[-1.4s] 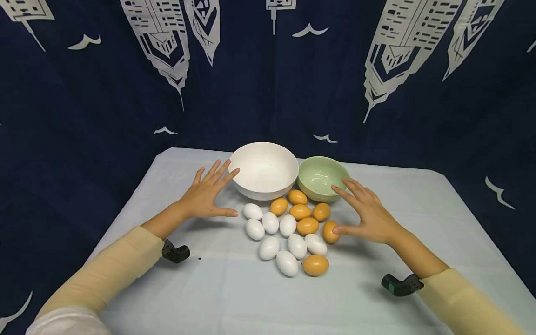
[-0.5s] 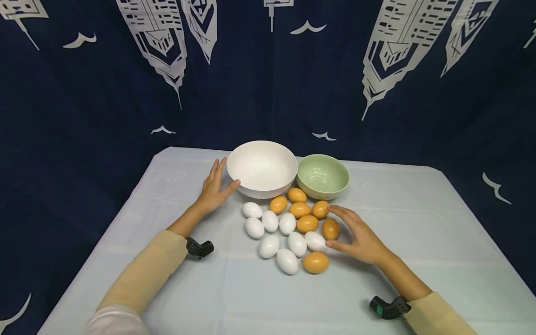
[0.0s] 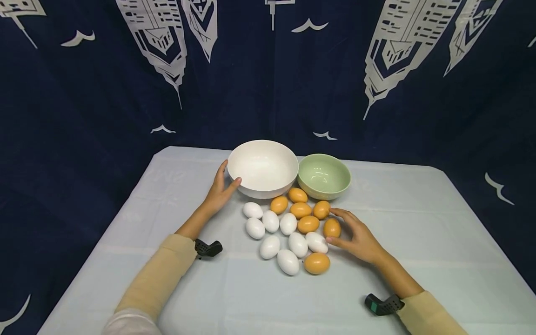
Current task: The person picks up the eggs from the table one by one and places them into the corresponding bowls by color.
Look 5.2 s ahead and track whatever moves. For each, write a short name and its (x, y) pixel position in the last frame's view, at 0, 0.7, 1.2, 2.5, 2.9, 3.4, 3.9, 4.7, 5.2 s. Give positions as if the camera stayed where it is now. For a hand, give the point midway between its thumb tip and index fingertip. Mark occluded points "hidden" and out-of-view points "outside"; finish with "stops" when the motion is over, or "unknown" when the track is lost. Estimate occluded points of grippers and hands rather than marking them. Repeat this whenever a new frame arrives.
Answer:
brown egg: (332, 229) (332, 229) (332, 229) (332, 212) (329, 201) (319, 188) (307, 174) (286, 165) (276, 162)
right hand: (334, 225) (334, 226) (335, 228) (337, 212) (334, 200) (324, 188) (311, 175) (290, 164) (280, 162)

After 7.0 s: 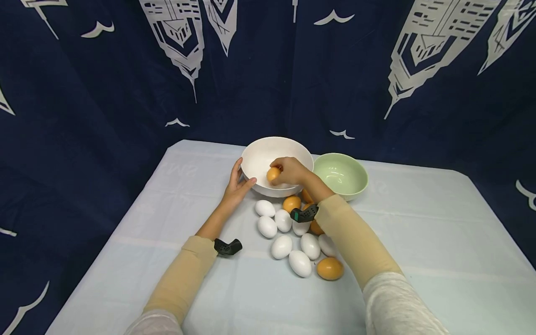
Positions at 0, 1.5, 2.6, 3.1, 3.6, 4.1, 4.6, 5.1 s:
right hand: (277, 175) (284, 170) (312, 183) (327, 192) (341, 200) (353, 206) (351, 208) (345, 208)

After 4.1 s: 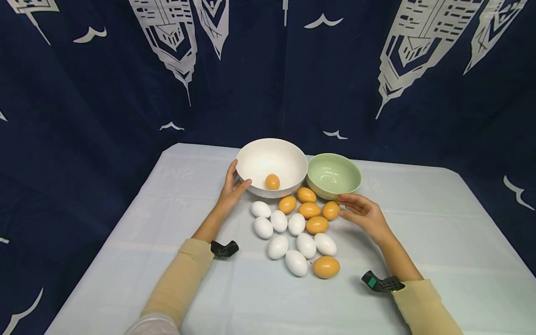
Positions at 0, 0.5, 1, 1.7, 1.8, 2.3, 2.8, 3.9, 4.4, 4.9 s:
brown egg: (331, 210) (331, 210) (331, 210) (331, 209) (330, 209) (333, 209) (335, 205) (320, 182) (307, 174) (294, 166)
right hand: (347, 204) (344, 207) (339, 208) (338, 209) (338, 209) (339, 209) (343, 205) (328, 182) (315, 173) (302, 165)

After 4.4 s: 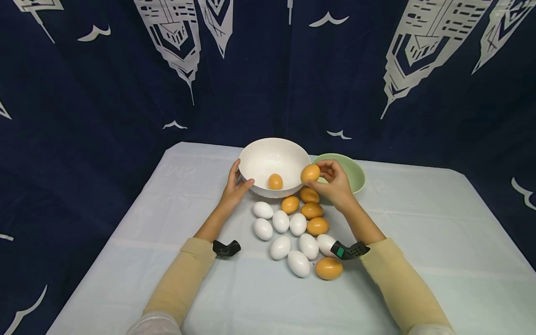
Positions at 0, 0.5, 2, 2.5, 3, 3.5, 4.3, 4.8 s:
brown egg: (311, 174) (297, 166) (271, 156) (267, 164) (262, 172) (262, 178) stops
right hand: (318, 174) (306, 165) (277, 155) (272, 163) (268, 173) (267, 179) (268, 165) (279, 163)

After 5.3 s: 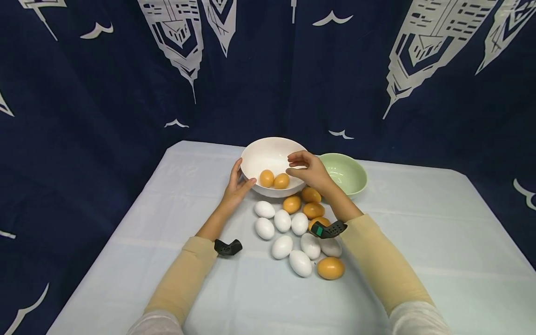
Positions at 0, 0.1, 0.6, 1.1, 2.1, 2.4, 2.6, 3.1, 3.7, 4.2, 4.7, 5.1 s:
right hand: (293, 165) (295, 166) (303, 174) (317, 186) (329, 214) (331, 218) (331, 220) (327, 221) stops

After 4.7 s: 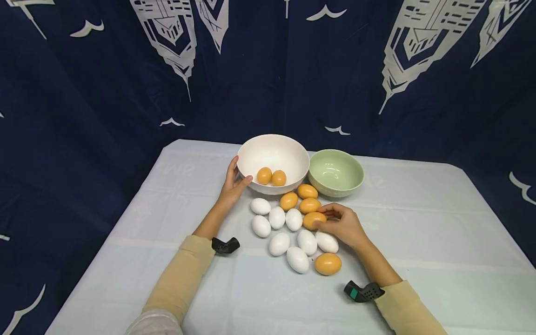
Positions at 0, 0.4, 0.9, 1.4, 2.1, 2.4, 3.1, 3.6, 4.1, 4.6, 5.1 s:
brown egg: (315, 221) (314, 220) (317, 218) (320, 209) (313, 194) (307, 188) (292, 173) (282, 169) (270, 171) (269, 177) (265, 176)
right hand: (321, 218) (320, 217) (323, 215) (326, 207) (319, 192) (314, 186) (298, 171) (287, 167) (274, 169) (271, 176) (272, 179)

